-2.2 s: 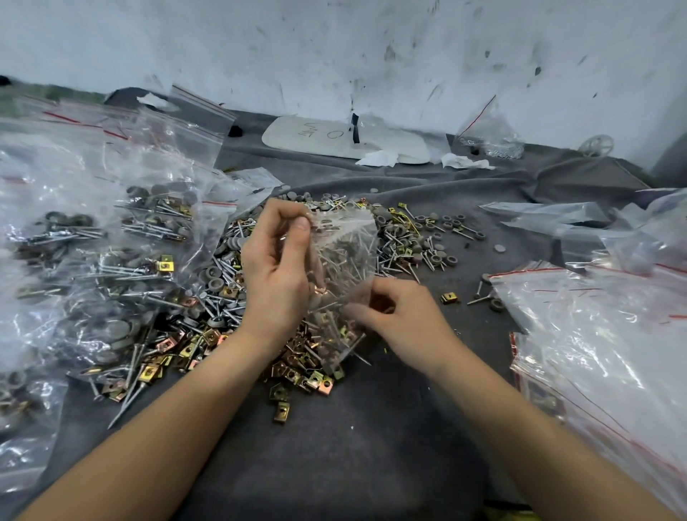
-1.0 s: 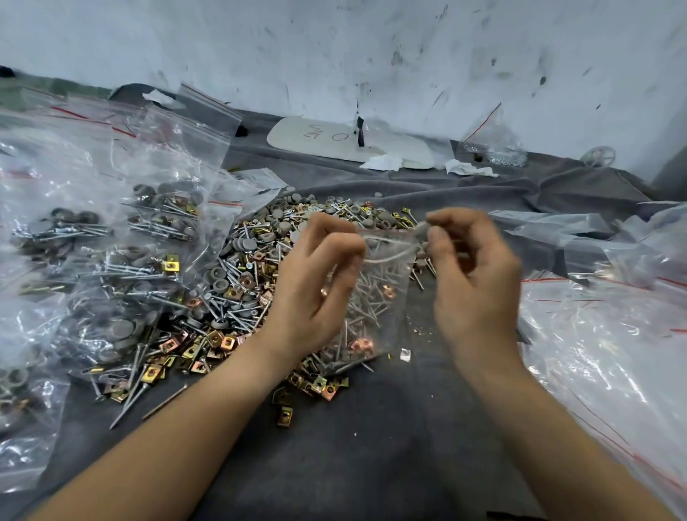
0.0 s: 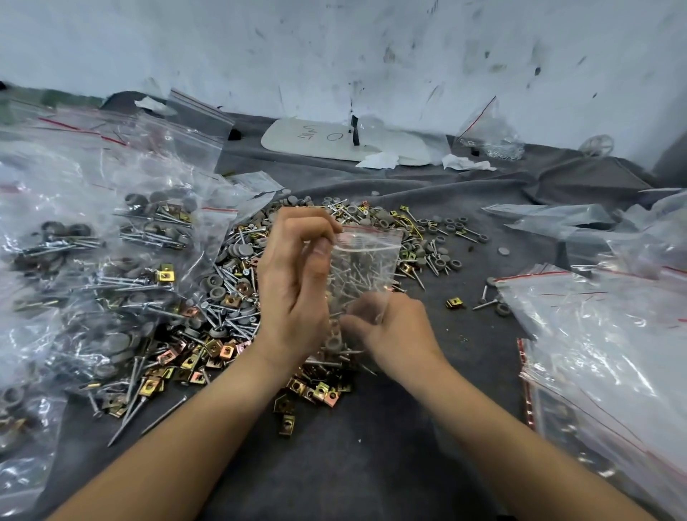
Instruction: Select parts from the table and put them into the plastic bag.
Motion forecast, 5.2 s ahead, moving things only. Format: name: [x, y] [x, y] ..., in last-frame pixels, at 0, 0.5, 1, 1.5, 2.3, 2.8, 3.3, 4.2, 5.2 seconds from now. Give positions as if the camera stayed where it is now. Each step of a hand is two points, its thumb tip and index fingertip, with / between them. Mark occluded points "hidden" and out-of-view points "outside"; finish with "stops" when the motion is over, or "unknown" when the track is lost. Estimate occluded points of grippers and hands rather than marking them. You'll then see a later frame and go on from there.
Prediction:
clear zip bag with red stripe: [362, 290] [380, 307] [376, 302] [365, 302] [365, 306] [422, 278] [474, 293] [431, 326] [437, 303]
left hand: [317, 233]/[337, 232] [359, 249]/[372, 252] [336, 241]/[353, 238] [327, 239]/[349, 236] [347, 234]/[359, 236] [327, 248]/[327, 250] [345, 309]/[322, 298] [403, 277]/[401, 268] [346, 307]/[339, 295]
right hand: [338, 316]/[345, 322] [418, 210]/[424, 196] [369, 291]/[364, 285] [323, 330]/[326, 329] [360, 229]/[362, 230] [474, 197]/[466, 217] [492, 234]/[485, 243] [424, 291]/[422, 300] [459, 251]/[448, 260]

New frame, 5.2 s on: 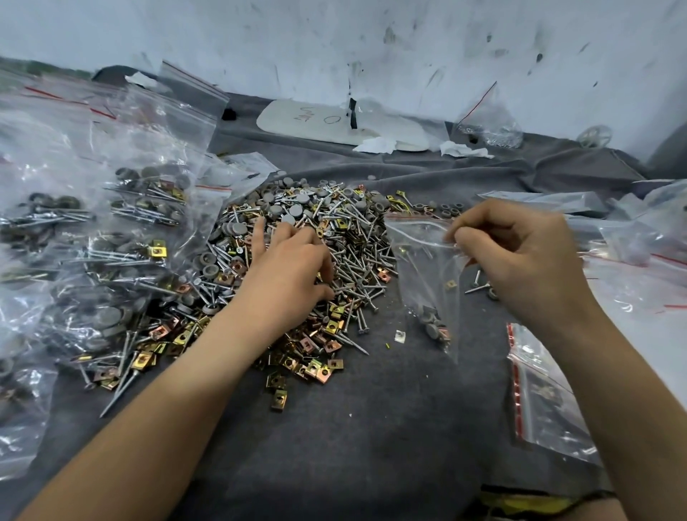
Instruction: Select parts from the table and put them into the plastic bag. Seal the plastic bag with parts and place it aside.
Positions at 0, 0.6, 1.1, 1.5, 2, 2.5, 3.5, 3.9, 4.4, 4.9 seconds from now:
clear zip bag with red stripe: [429, 281] [418, 306] [425, 281] [427, 282] [419, 286] [414, 301] [435, 273] [429, 279] [432, 275] [435, 280]
left hand: [339, 287]/[332, 275] [389, 260]/[396, 244] [316, 246]/[318, 243] [295, 225]/[303, 214] [298, 226]/[301, 224] [377, 243]/[387, 245] [407, 210]/[419, 150] [407, 226]/[413, 227] [415, 210]/[418, 220] [425, 224]/[435, 228]
right hand: [453, 230]/[442, 238] [413, 262]/[407, 272] [445, 236]/[434, 247] [448, 236]/[437, 249] [437, 240]/[427, 251] [405, 258]/[402, 269] [484, 230]/[498, 200] [483, 251]/[484, 255] [481, 236]/[484, 240] [469, 244]/[476, 243]

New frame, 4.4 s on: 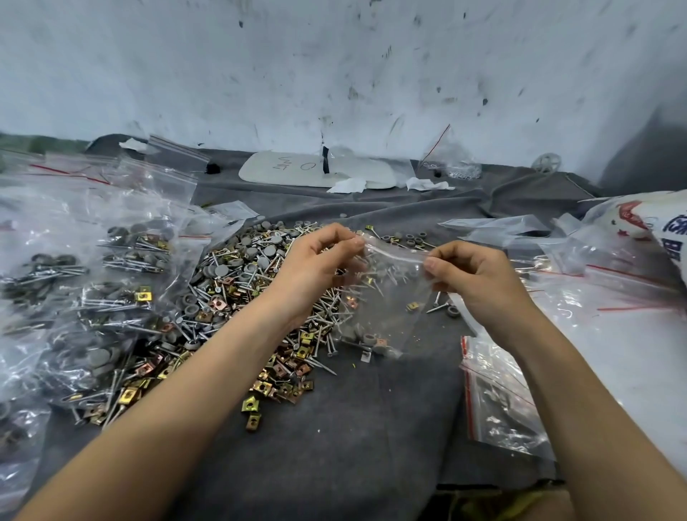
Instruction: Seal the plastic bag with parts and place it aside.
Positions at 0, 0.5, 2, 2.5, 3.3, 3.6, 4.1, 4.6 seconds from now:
clear zip bag with red stripe: [382, 298] [382, 301] [381, 307] [379, 303] [393, 268] [377, 282] [367, 273] [374, 280]
left hand: [363, 243]/[364, 251] [371, 254]/[375, 257] [387, 272]/[386, 269] [361, 258]/[375, 265] [379, 274]/[382, 264] [387, 303]/[362, 250] [379, 313]/[378, 279] [352, 272]/[379, 273]
right hand: [421, 261]/[422, 264] [410, 268]/[413, 267] [396, 271]/[406, 269] [413, 268]/[415, 276] [389, 288]/[368, 299] [391, 297]/[385, 305] [399, 287]/[400, 269] [440, 304]/[423, 318]

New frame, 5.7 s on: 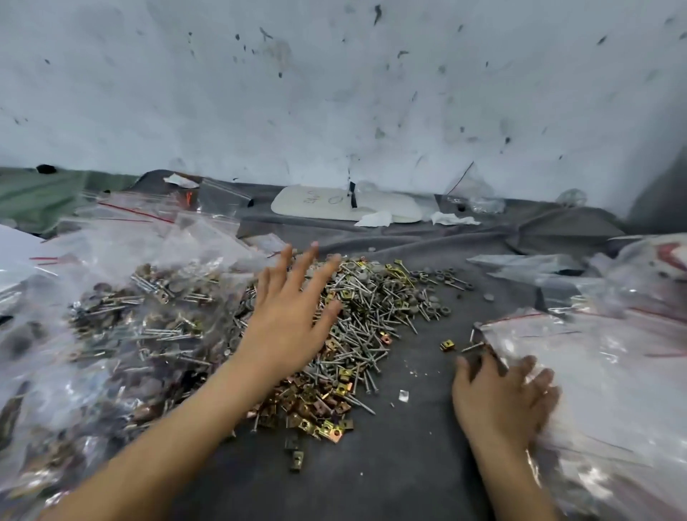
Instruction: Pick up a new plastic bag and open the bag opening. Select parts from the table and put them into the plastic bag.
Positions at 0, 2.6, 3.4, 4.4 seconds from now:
clear zip bag with red stripe: hidden hidden [370, 318] [394, 333]

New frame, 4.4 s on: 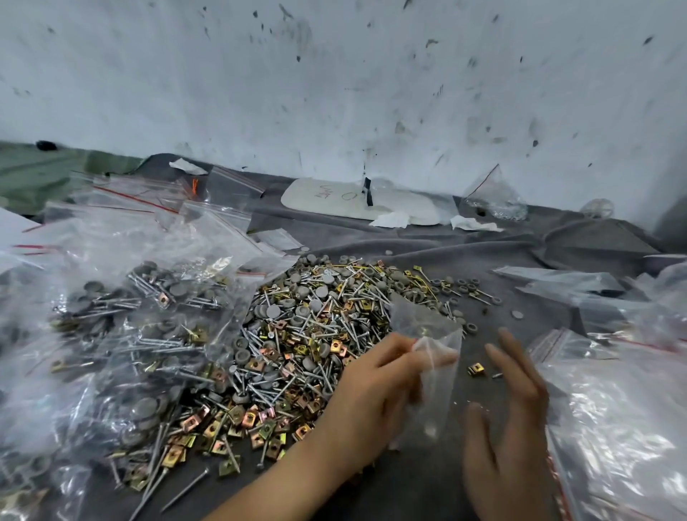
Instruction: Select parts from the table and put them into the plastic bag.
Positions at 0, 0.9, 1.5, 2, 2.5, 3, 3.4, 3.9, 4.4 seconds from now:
clear zip bag with red stripe: [425, 365] [444, 386] [443, 382] [428, 389] [428, 395] [434, 353] [342, 326] [304, 403] [312, 397]
long silver screw: [388, 447] [388, 447] [388, 447] [388, 447] [388, 447] [388, 447] [391, 450] [431, 340] hidden
left hand: [421, 358]/[449, 342] [429, 404]/[431, 324] [354, 321]/[369, 308] [352, 329]/[355, 327] [419, 366]/[425, 355] [420, 325]/[417, 336] [340, 251]/[343, 269] [319, 395]/[321, 382] [322, 378]/[317, 375]
right hand: [475, 396]/[480, 340] [468, 396]/[470, 348] [492, 387]/[485, 377] [471, 388]/[463, 385] [473, 391]/[466, 388] [496, 366]/[513, 354] [391, 450]/[398, 431] [446, 311]/[442, 317] [426, 332]/[418, 325]

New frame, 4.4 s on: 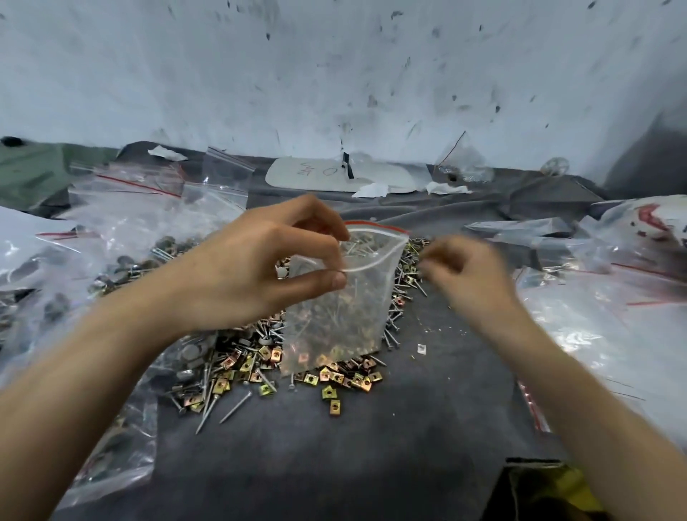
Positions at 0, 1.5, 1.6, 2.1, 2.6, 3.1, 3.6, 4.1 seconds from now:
clear zip bag with red stripe: [341, 299] [343, 288] [342, 292] [342, 291] [343, 275] [344, 275] [325, 283] [340, 268]
left hand: [349, 281]/[341, 287] [347, 269]/[341, 273] [344, 275]/[339, 282] [343, 271]/[339, 278] [334, 263]/[331, 272] [329, 248]/[329, 259] [308, 234]/[314, 236] [299, 212]/[308, 214]
right hand: [415, 264]/[409, 258] [416, 316]/[411, 308] [422, 270]/[418, 257] [421, 238]/[417, 231] [426, 320]/[420, 323] [415, 331]/[410, 331] [389, 327]/[380, 313] [379, 314]/[371, 307]

